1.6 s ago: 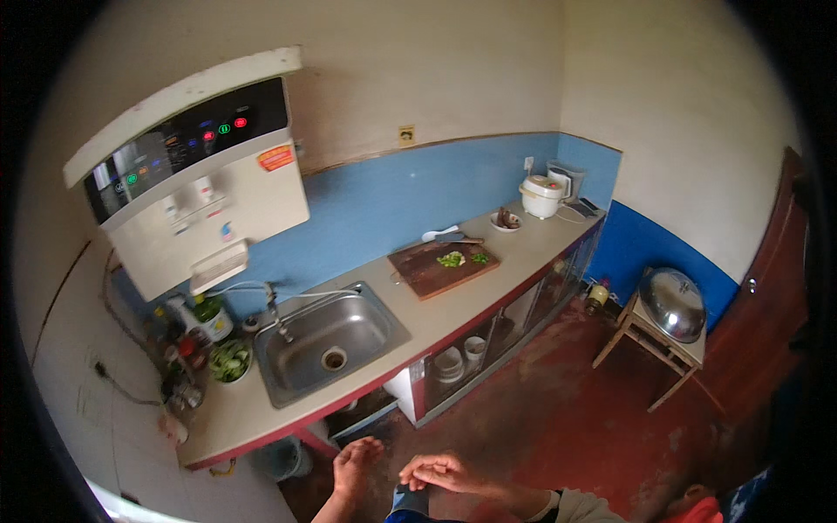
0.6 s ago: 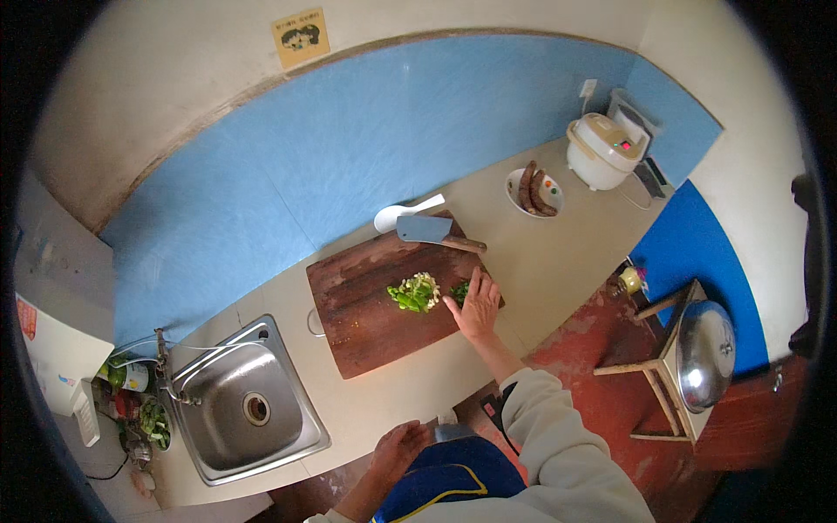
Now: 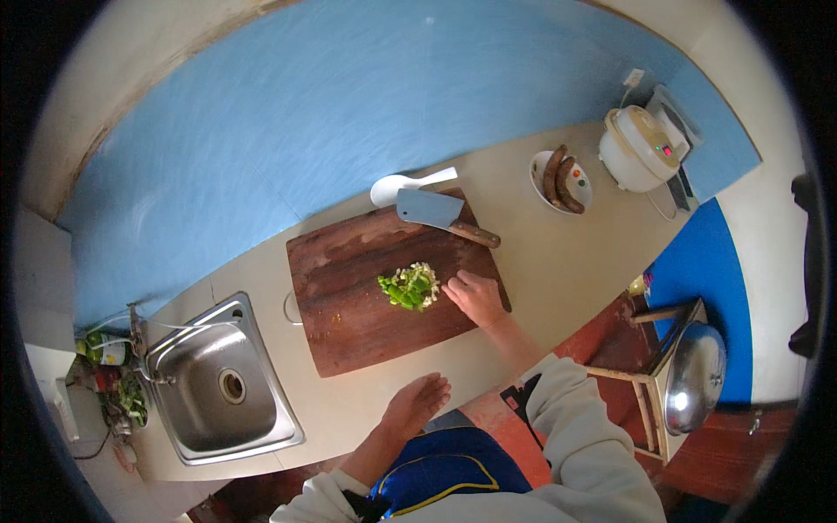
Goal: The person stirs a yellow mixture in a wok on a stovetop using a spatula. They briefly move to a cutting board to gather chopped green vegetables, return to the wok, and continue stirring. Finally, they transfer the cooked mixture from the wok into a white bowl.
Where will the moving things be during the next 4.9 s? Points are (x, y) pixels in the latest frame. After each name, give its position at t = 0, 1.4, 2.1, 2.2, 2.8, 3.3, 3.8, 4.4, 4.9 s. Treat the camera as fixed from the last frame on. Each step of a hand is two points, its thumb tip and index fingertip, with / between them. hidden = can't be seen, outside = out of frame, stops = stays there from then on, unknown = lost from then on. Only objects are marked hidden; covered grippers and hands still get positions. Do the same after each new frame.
chopped green scallions: hidden (303, 428) (386, 425) (386, 427) (400, 425) (426, 398) (428, 392) (419, 391) (350, 474)
left hand: (422, 377)/(438, 375) (297, 393)/(302, 389) (375, 395)/(375, 404) (375, 398)/(375, 407) (389, 398)/(390, 406) (416, 375)/(418, 381) (414, 368)/(428, 369) (407, 370)/(413, 379) (330, 455)/(335, 464)
right hand: (446, 287)/(460, 289) (281, 421)/(292, 431) (471, 311)/(471, 317) (484, 301)/(486, 308) (466, 284)/(476, 277) (466, 298)/(467, 297) (420, 401)/(415, 397) (464, 323)/(468, 316) (470, 296)/(477, 292)

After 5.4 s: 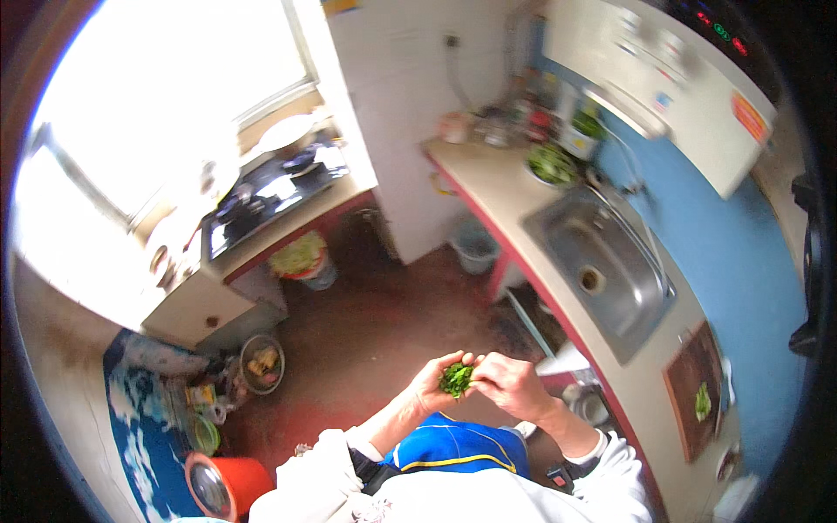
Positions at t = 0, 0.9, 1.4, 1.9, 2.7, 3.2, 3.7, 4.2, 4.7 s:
chopped green scallions: (455, 379) (187, 250) (194, 206) (214, 188) hidden hidden hidden hidden hidden
metal spatula with wooden handle: hidden (197, 191) (192, 173) (192, 141) (183, 164) (184, 165) (191, 158) (169, 163) (187, 162)
left hand: (460, 352)/(465, 357) (182, 242)/(178, 238) (185, 202)/(190, 195) (189, 178)/(198, 178) (171, 196)/(175, 192) (174, 218)/(176, 214) (174, 234)/(176, 229) (177, 238)/(178, 233) (178, 243)/(179, 238)
right hand: (482, 385)/(484, 379) (227, 216)/(222, 214) (218, 195)/(214, 193) (216, 145)/(217, 145) (203, 148)/(206, 152) (206, 154)/(206, 158) (207, 154)/(207, 156) (194, 160)/(193, 161) (203, 149)/(209, 155)

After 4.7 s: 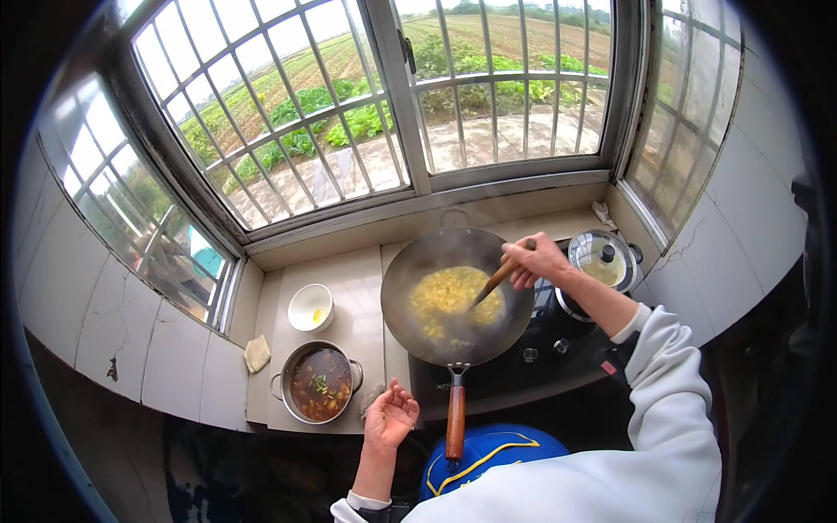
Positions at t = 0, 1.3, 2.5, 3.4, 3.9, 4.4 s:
metal spatula with wooden handle: (492, 284) (459, 271) (508, 276) (437, 299) (445, 282) (466, 272)
left hand: (389, 391)/(391, 380) (383, 397)/(383, 387) (353, 421)/(353, 413) (296, 338)/(306, 342) (313, 328)/(320, 326) (318, 333)/(318, 324)
right hand: (505, 249)/(506, 262) (490, 273)/(480, 267) (529, 270)/(527, 271) (496, 322)/(491, 314) (502, 320)/(495, 310) (512, 317)/(511, 307)

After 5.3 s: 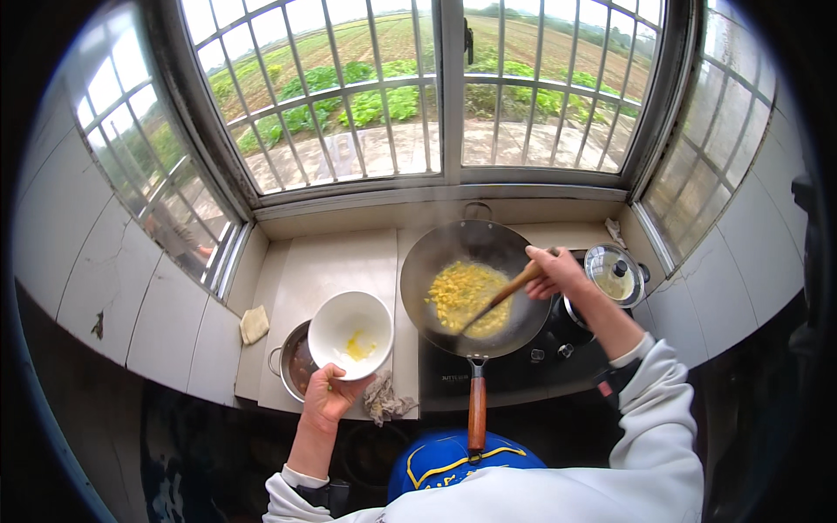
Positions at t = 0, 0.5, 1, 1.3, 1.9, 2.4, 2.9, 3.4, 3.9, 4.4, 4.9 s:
metal spatula with wooden handle: (498, 298) (539, 274) (492, 300) (543, 314) (554, 297) (549, 322) (542, 326) (557, 304) (560, 291) (509, 311) (517, 272)
white bowl with red flower pattern: (351, 336) (413, 391) (421, 398) (423, 389) (433, 374) (443, 362) (443, 348) (462, 318) (441, 318) (420, 359) (428, 369)
left hand: (341, 371)/(348, 341) (389, 414)/(391, 386) (393, 421)/(397, 397) (392, 411)/(399, 390) (400, 396)/(408, 378) (407, 386)/(411, 371) (405, 367)/(405, 355) (439, 323)/(438, 325) (417, 333)/(421, 329) (382, 385)/(388, 363) (391, 394)/(396, 373)
right hand: (528, 246)/(529, 270) (545, 246)/(548, 252) (531, 321)/(523, 321) (580, 332)/(571, 332) (594, 305)/(587, 303) (585, 339)/(579, 337) (590, 333)/(579, 332) (614, 323)/(605, 318) (595, 326)/(592, 319) (538, 354)/(531, 349) (644, 477)/(613, 483)

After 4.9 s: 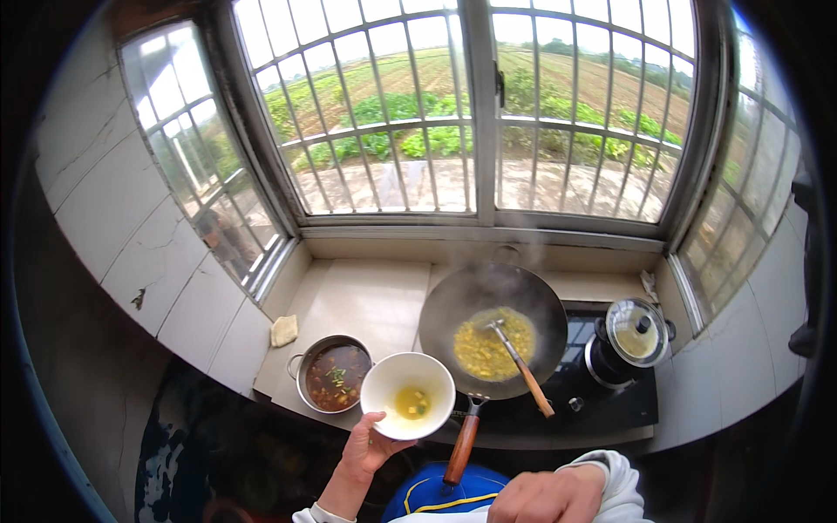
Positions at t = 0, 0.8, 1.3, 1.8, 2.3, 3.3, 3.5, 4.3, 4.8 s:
white bowl with red flower pattern: (408, 395) (434, 377) (430, 401) (454, 415) (448, 413) (453, 415) (454, 418) hidden hidden
left hand: (381, 413)/(394, 396) (397, 394)/(412, 373) (386, 412)/(388, 387) (369, 461)/(385, 382) (387, 451)/(390, 376) (372, 464)/(384, 373) (371, 470)/(381, 376) unknown
right hand: outside (548, 522)/(528, 522) (547, 474)/(533, 473) (530, 467)/(519, 465) (527, 466)/(516, 465) (525, 461)/(513, 461) (526, 457)/(514, 457) (528, 447)/(517, 450) (542, 438)/(530, 443)

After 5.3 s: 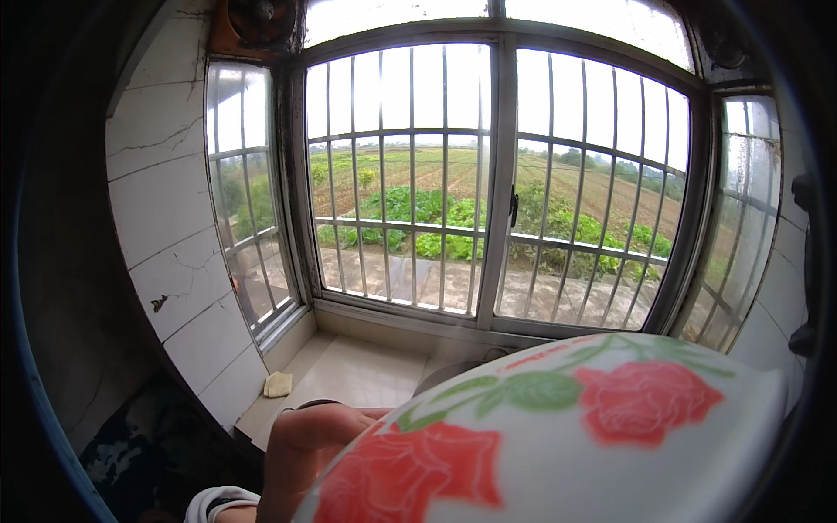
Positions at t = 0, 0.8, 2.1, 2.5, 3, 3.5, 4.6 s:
metal spatula with wooden handle: (459, 377) (459, 377) hidden (502, 407) (501, 384) (399, 378) (508, 464)
white bowl with red flower pattern: hidden (389, 441) (435, 426) (417, 433) (396, 448) (398, 449) (407, 462)
right hand: (513, 504)/(502, 508) (546, 491)/(531, 502) (513, 494)/(524, 471) (534, 470)/(535, 454) (598, 453)/(592, 452) (566, 496)/(558, 491) (679, 375)/(666, 399)

